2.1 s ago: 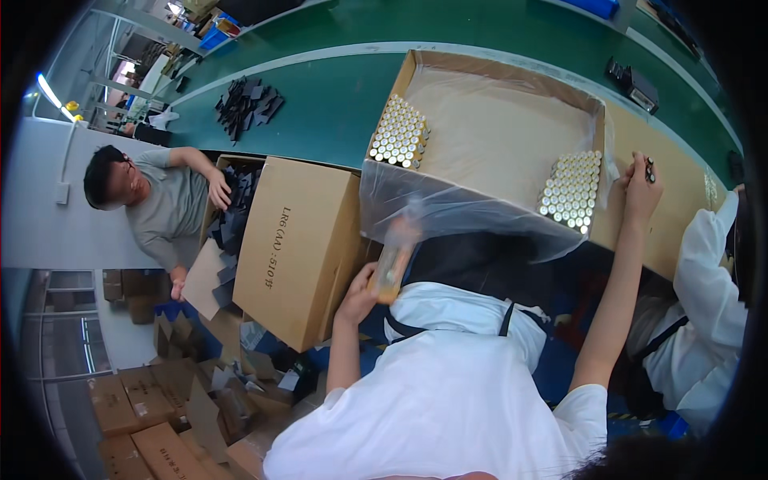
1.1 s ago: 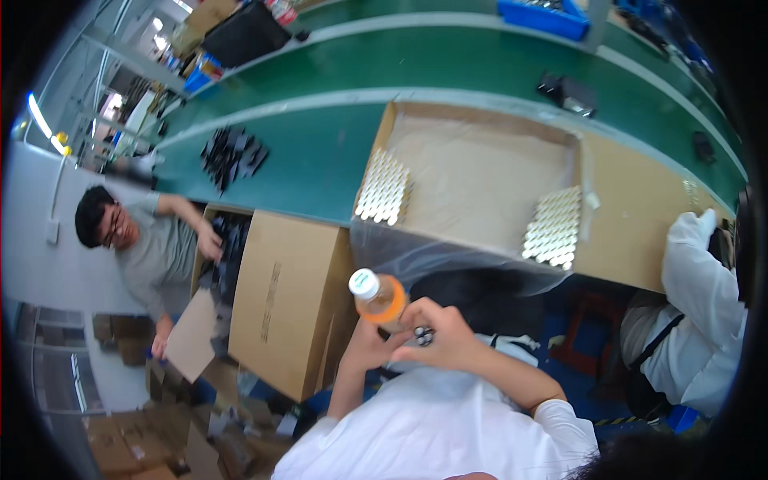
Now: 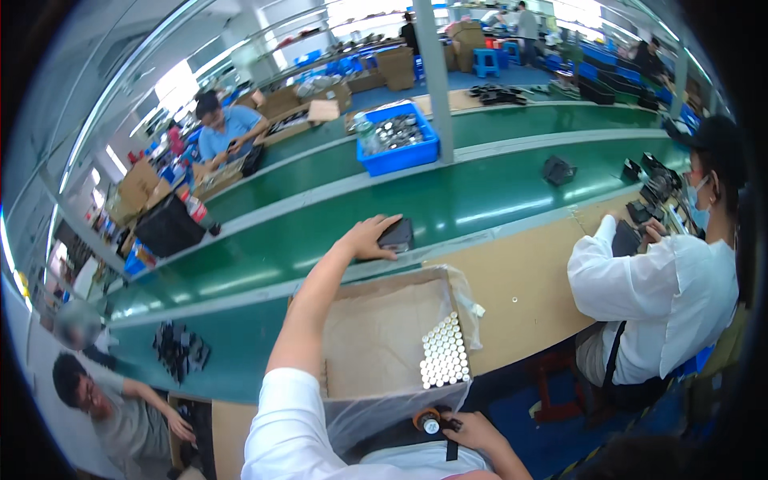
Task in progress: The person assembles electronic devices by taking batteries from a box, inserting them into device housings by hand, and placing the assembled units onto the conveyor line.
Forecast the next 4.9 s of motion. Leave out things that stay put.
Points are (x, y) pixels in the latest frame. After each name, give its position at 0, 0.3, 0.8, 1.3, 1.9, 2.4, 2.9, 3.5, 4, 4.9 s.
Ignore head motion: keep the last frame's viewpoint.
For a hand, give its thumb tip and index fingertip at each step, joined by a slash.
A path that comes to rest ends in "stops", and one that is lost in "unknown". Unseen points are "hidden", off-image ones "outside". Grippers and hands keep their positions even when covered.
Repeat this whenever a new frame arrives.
black plastic device housing: (395, 235) (377, 228) (330, 214) (328, 242) (328, 253) (333, 265) (338, 262) (310, 281) (302, 285) (264, 282)
handful of gold AA batteries: (452, 424) (512, 420) (415, 252) (335, 245) (298, 272) (304, 297) (300, 281) (284, 305) (294, 303) (259, 294)
left hand: (394, 257)/(398, 217) (381, 244)/(373, 213) (307, 204)/(336, 197) (318, 245)/(339, 220) (320, 241)/(352, 219) (324, 247)/(362, 231) (329, 247)/(366, 230) (322, 273)/(342, 248) (323, 274)/(343, 247) (279, 266)/(296, 243)
right hand: (450, 434)/(445, 421) (504, 435)/(496, 431) (428, 244)/(418, 234) (370, 227)/(375, 220) (367, 232)/(370, 236) (387, 254)/(371, 253) (379, 252)/(377, 248) (371, 280)/(383, 282) (364, 277)/(376, 272) (326, 267)/(315, 260)

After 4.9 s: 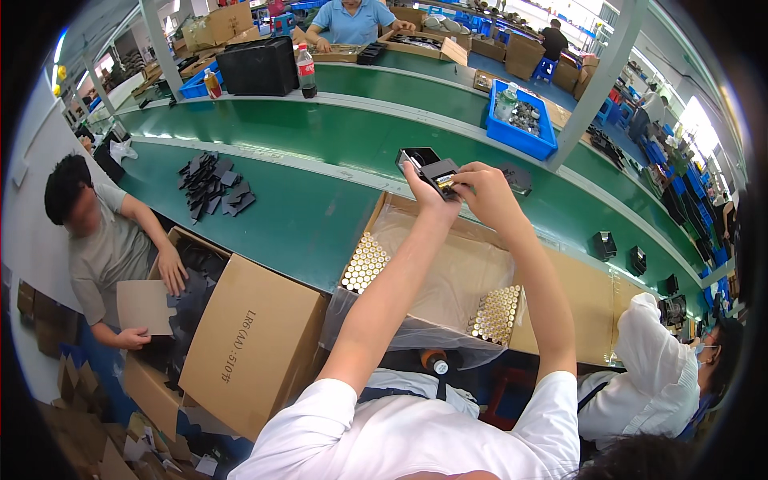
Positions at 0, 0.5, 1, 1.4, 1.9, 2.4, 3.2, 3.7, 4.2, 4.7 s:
black plastic device housing: (430, 172) (411, 160) (406, 129) (397, 117) (380, 138) (351, 136) stops
black plastic device housing: (515, 179) (515, 179) (515, 179) (515, 179) (515, 179) (515, 179) (495, 148) (505, 162) (497, 161) (473, 146)
handful of gold AA batteries: (446, 181) (431, 170) (422, 136) (414, 120) (389, 140) (395, 140) (416, 143) stops
handful of gold AA batteries: hidden hidden hidden hidden hidden hidden hidden hidden (467, 323) (452, 288)
left hand: (403, 162)/(430, 154) (389, 154)/(412, 146) (376, 128)/(398, 124) (362, 121)/(389, 116) (345, 135)/(361, 146) (398, 136)/(405, 121) (442, 147)/(437, 144) (461, 147)/(456, 144) (460, 152)/(456, 147) (452, 140)/(448, 134)
right hand: (460, 191)/(453, 180) (440, 182)/(434, 170) (430, 152)/(432, 139) (405, 155)/(402, 158) (383, 148)/(384, 157) (465, 162)/(460, 166) (479, 290)/(472, 282) (479, 331)/(465, 318) (469, 319)/(460, 316) (459, 282)/(454, 282)

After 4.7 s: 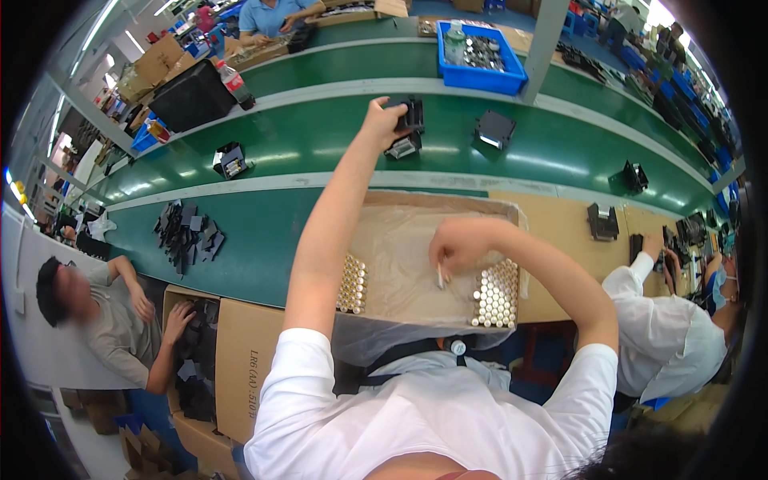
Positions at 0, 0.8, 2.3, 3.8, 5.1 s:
black plastic device housing: (404, 125) (392, 136) (379, 140) (196, 172) (196, 172)
black plastic device housing: (493, 130) (493, 130) (493, 130) (356, 124) (403, 140)
handful of gold AA batteries: (442, 276) (395, 120) (381, 136) hidden (250, 162)
left hand: (401, 106)/(396, 100) (395, 116)/(392, 116) (383, 134)/(372, 115) (353, 146)/(352, 116) (406, 122)/(397, 110)
right hand: (446, 268)/(442, 268) (402, 125)/(403, 123) (429, 245)/(430, 244) (373, 130)/(365, 119) (494, 263)/(485, 254)

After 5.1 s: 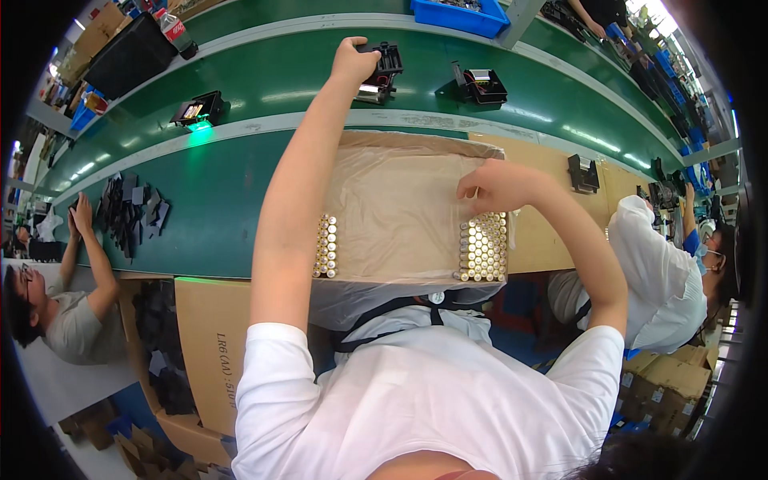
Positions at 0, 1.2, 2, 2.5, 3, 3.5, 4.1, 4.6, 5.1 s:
black plastic device housing: (378, 72) (304, 79) stops
black plastic device housing: (480, 85) (421, 63) (372, 56) (353, 57) (333, 57) (364, 38) (431, 55) (432, 65) (432, 65)
handful of gold AA batteries: hidden (465, 243) (442, 253) (402, 70) (360, 58) (389, 41) (446, 59) (445, 68) (442, 68)
left hand: (376, 55)/(365, 42) (397, 53)/(379, 39) (354, 50)/(334, 40) (349, 55)/(338, 44) (331, 45)/(324, 46) (373, 27)/(367, 28) (425, 50)/(416, 42) (438, 57)/(418, 45) (445, 69)/(417, 41)
right hand: (480, 211)/(469, 201) (469, 243)/(449, 226) (454, 239)/(444, 226) (390, 75)/(389, 63) (344, 60)/(345, 50) (378, 42)/(379, 28) (443, 54)/(444, 42) (447, 69)/(444, 56) (454, 133)/(446, 112)

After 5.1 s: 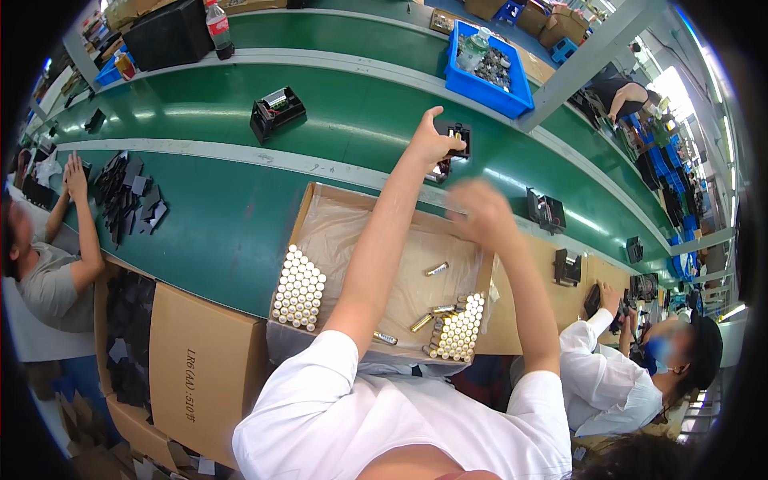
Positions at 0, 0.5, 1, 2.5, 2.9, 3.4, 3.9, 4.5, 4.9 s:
black plastic device housing: (277, 113) (277, 113) (277, 113) (255, 79) (327, 71) (381, 84) (399, 105) (408, 105) (480, 135)
black plastic device housing: (450, 146) (433, 141) (393, 136) (252, 114) stops
handful of gold AA batteries: (457, 139) (437, 141) hidden (298, 124) (298, 124) (298, 124) (298, 124) hidden hidden
gold AA battery: (436, 269) (472, 141) (409, 130) hidden hidden hidden hidden hidden hidden
handful of gold AA batteries: hidden hidden hidden (436, 317) (436, 317) (424, 323) (392, 317) (384, 305) (479, 111)
left hand: (461, 148)/(441, 112) (439, 133)/(429, 113) (400, 111)/(398, 108) (244, 75)/(241, 70) (308, 62)/(307, 56) (355, 59)/(346, 48) (361, 66)/(361, 61) (384, 83)/(371, 71) (435, 114)/(434, 104)
right hand: (454, 215)/(451, 194) (460, 149)/(459, 139) (422, 132)/(419, 120) (483, 292)/(477, 278) (447, 304)/(443, 294) (426, 313)/(422, 302) (393, 324)/(395, 313) (392, 301)/(398, 298) (466, 123)/(468, 136)

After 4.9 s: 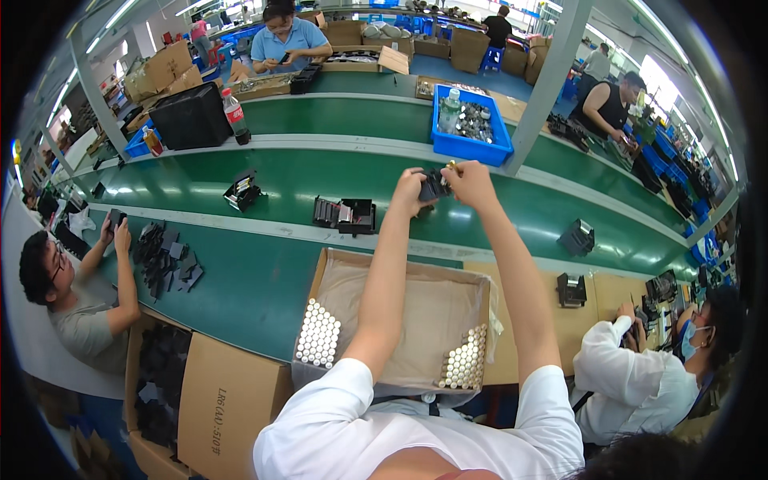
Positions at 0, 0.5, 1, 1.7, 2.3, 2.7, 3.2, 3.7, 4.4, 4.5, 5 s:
black plastic device housing: (430, 187) (425, 191) (426, 189) (436, 186) (434, 181) (433, 180) (430, 182) (424, 187) (375, 197) stops
black plastic device housing: (346, 215) (346, 215) (346, 215) (346, 215) (346, 215) (346, 215) (346, 215) (346, 215) (346, 215) (346, 215) (194, 194)
black plastic device housing: (578, 236) (578, 236) (578, 236) (578, 236) (578, 236) (578, 236) (578, 236) (578, 236) (424, 214) (413, 197) (413, 197)
handful of gold AA batteries: (451, 167) (439, 178) (436, 187) (437, 178) (438, 180) (441, 177) (438, 180) (437, 183) (386, 193) stops
left hand: (423, 176)/(422, 168) (425, 174)/(420, 177) (430, 178)/(423, 173) (441, 186)/(431, 168) (444, 196)/(434, 160) (449, 197)/(434, 156) (444, 196)/(431, 159) (429, 191)/(420, 166) (308, 157)/(300, 154) (245, 158)/(237, 154) (181, 185)/(178, 193)
right hand: (446, 179)/(451, 190) (437, 183)/(438, 191) (433, 190)/(437, 187) (450, 171)/(453, 178) (439, 174)/(445, 186) (439, 179)/(451, 184) (445, 179)/(454, 184) (434, 172)/(436, 170) (435, 206)/(430, 202) (470, 234)/(461, 230) (523, 344)/(519, 335)

